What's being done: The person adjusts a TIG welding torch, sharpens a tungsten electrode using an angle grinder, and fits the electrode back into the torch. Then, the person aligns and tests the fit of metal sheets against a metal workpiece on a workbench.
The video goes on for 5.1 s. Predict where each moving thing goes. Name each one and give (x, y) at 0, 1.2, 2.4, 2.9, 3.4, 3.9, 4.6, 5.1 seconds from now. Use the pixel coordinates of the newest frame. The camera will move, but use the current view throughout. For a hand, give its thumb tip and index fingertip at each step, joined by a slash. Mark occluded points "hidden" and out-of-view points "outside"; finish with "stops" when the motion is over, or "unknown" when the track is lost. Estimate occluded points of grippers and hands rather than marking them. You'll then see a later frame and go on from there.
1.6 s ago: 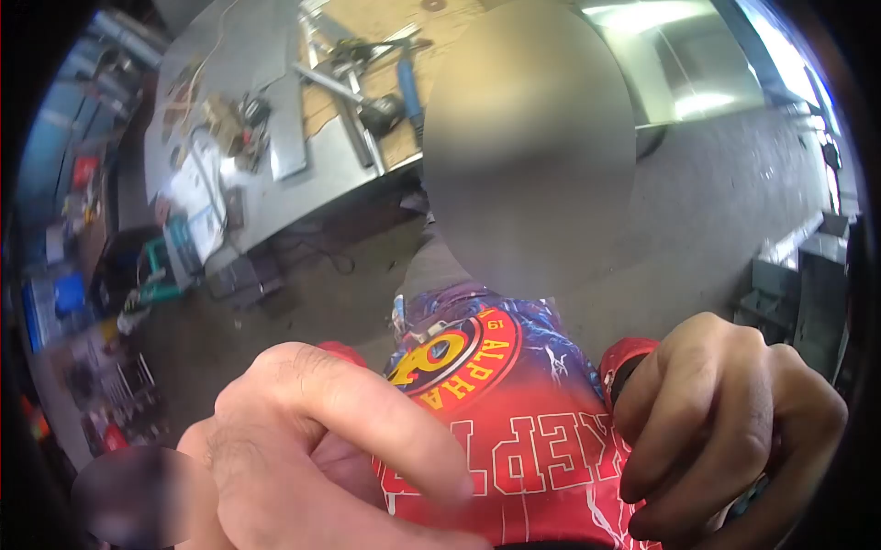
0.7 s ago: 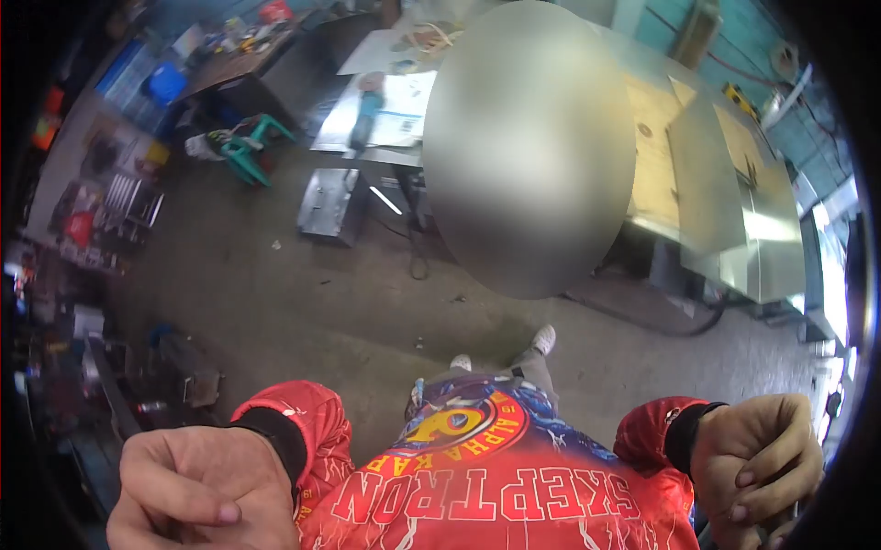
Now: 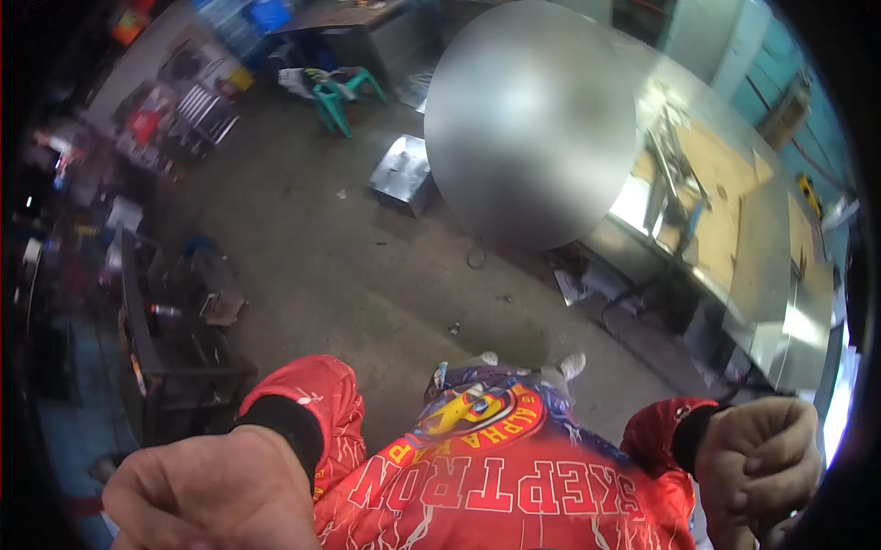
blue-handled TIG welding torch: (692, 220) (692, 220) (565, 284) (555, 285) (655, 268) (590, 232) (577, 239) (577, 239)

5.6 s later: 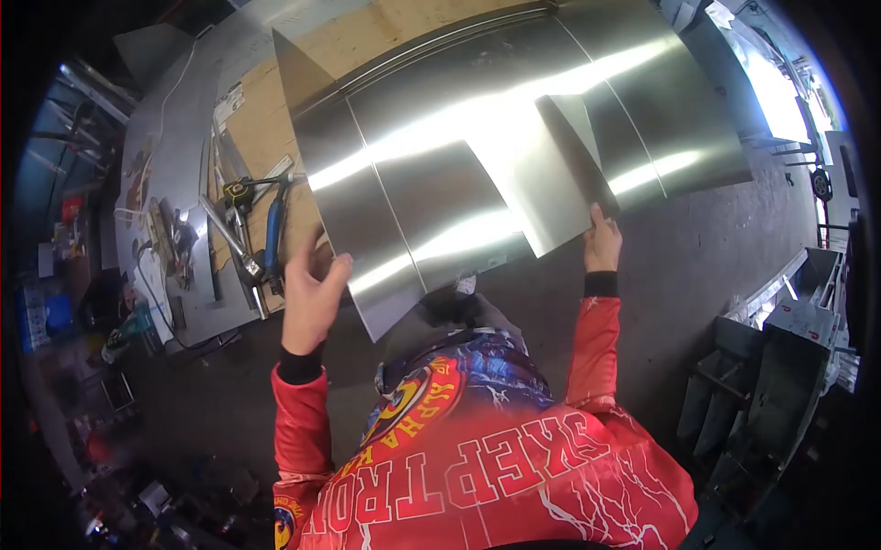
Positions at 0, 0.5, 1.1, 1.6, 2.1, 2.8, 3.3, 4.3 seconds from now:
small plain shiny steel sheet: (540, 176) (516, 206) (524, 196) (523, 207) (508, 255) (471, 361) (474, 356) (438, 377)
left hand: (344, 256)/(329, 223) (363, 270)/(346, 234) (365, 290)/(356, 258) (406, 327)/(406, 315) (480, 289)/(477, 275) (416, 400)/(409, 384) (443, 428)/(434, 414) (438, 394)/(424, 386)
right hand: (593, 209)/(596, 207) (563, 237)/(563, 242) (564, 221)/(602, 204) (552, 249)/(585, 246) (545, 292)/(533, 287) (530, 294)/(515, 283) (543, 275)/(516, 280) (454, 301)/(442, 298)

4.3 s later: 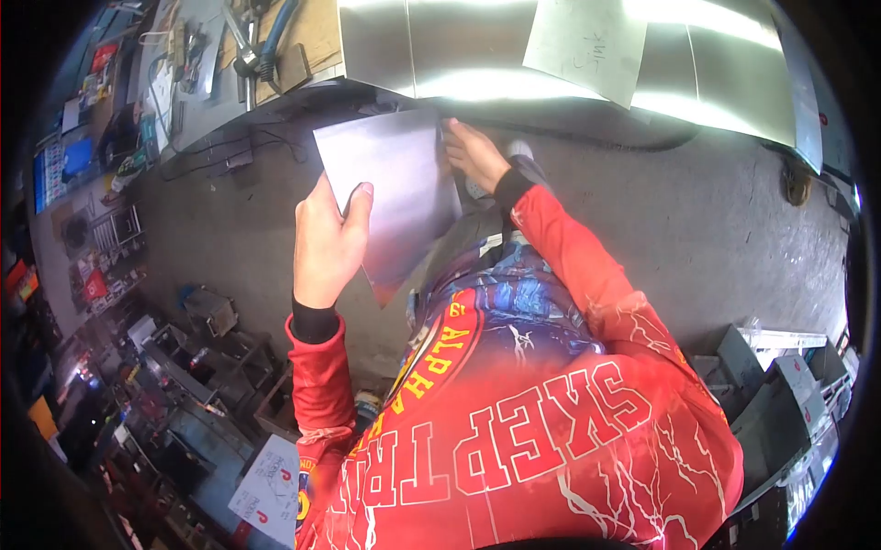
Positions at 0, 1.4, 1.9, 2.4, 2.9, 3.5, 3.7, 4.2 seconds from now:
small plain shiny steel sheet: (392, 192) (383, 167) (385, 167) (376, 170) (379, 170) (379, 171) (366, 197) (278, 174)
left hand: (363, 190)/(354, 180) (363, 115)/(353, 86) (362, 114)/(350, 89) (355, 100)/(333, 82) (355, 100)/(335, 78) (347, 103)/(329, 84) (320, 169)/(315, 144) (216, 220)/(225, 207)
right hand: (450, 124)/(441, 122) (416, 115)/(408, 108) (417, 113)/(411, 107) (415, 114)/(408, 107) (416, 114)/(409, 106) (417, 116)/(409, 108) (429, 142)/(425, 137) (602, 105)/(594, 111)

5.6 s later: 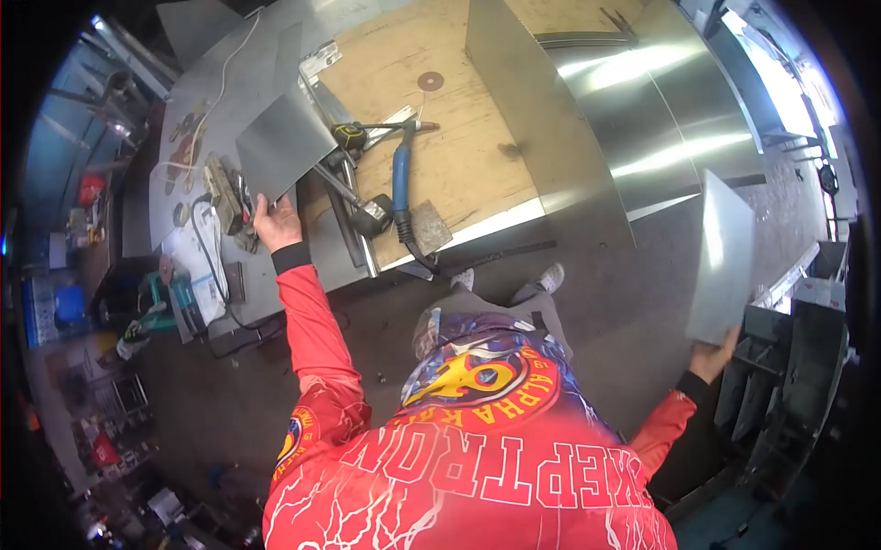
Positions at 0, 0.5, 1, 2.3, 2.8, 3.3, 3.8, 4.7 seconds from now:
small plain shiny steel sheet: (285, 144) (314, 129) (306, 133) stops
small steel sheet marked 'Sink': (721, 261) (739, 202) (357, 69) (389, 56) stops
left hand: (257, 194)/(260, 184) (287, 174)/(288, 172) (315, 347)/(306, 338) (573, 332)/(575, 316) (685, 320)/(676, 309) (691, 188)/(680, 187) outside/(646, 3) (748, 134)/(735, 115)
right hand: (735, 324)/(729, 308) (743, 317)/(735, 280) (395, 78)/(387, 77) (702, 399)/(700, 383) (755, 371)/(752, 360) (771, 265)/(765, 256) (775, 233)/(768, 227) (715, 25)/(703, 11)

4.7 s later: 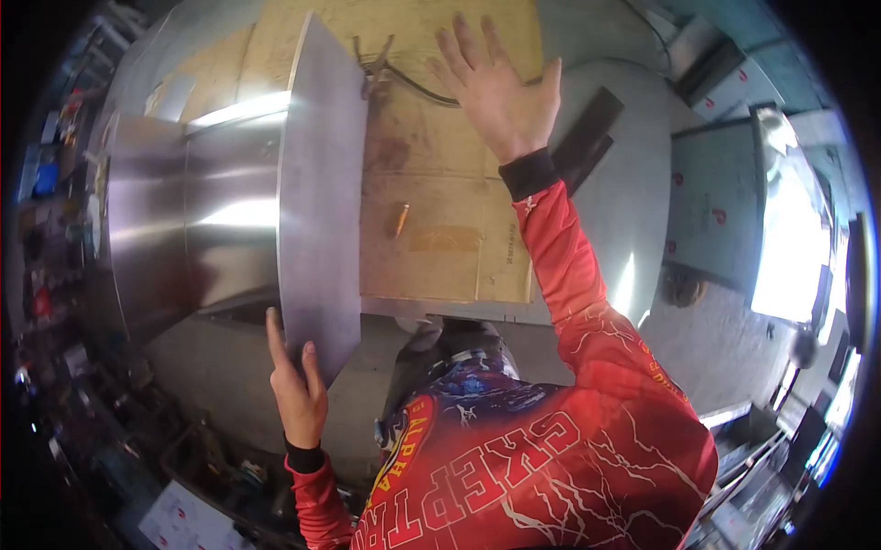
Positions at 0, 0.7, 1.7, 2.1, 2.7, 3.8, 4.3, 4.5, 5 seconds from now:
large folded stainless steel workpiece: (241, 206) (241, 206) (241, 206) (241, 206) (233, 240) (183, 202) (116, 272) (78, 280) (114, 210)
metal ground clamp with cable: (372, 66) (390, 49) outside stops
left hand: (307, 347)/(271, 311) (306, 346)/(284, 316) (249, 383)/(237, 340) (105, 376)/(105, 359) (124, 301)/(129, 294) (164, 305)/(171, 295) (91, 290)/(97, 266) (29, 316)/(29, 289) unknown
right hand: (558, 54)/(484, 15) (381, 53)/(372, 54) (413, 252)/(420, 220) (349, 410)/(369, 367) (319, 353)/(335, 348) unknown

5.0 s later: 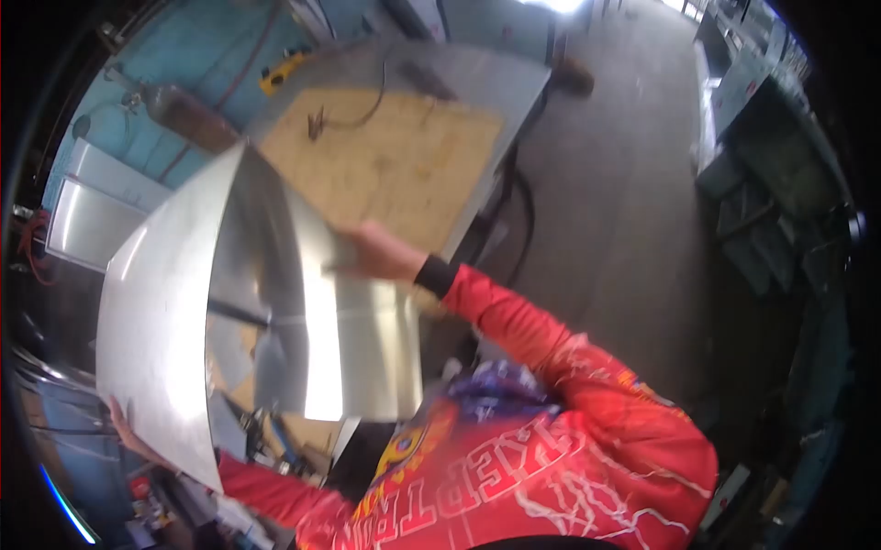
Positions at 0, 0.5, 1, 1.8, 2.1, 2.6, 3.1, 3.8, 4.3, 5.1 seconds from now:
small plain shiny steel sheet: (239, 424) (239, 424) (239, 424) (239, 424) (239, 424) (239, 424) (239, 424) (239, 424) (239, 424) (241, 397)
large folded stainless steel workpiece: (268, 302) (268, 340) (306, 307) (303, 341) stops
left hand: (136, 425)/(112, 411) (138, 446)/(126, 435) (171, 353)/(147, 342) (511, 510)/(521, 510) outside outside unknown
right hand: (326, 269)/(318, 232) (337, 313)/(341, 304) (406, 284)/(413, 271) (593, 532)/(585, 540) outside outside unknown

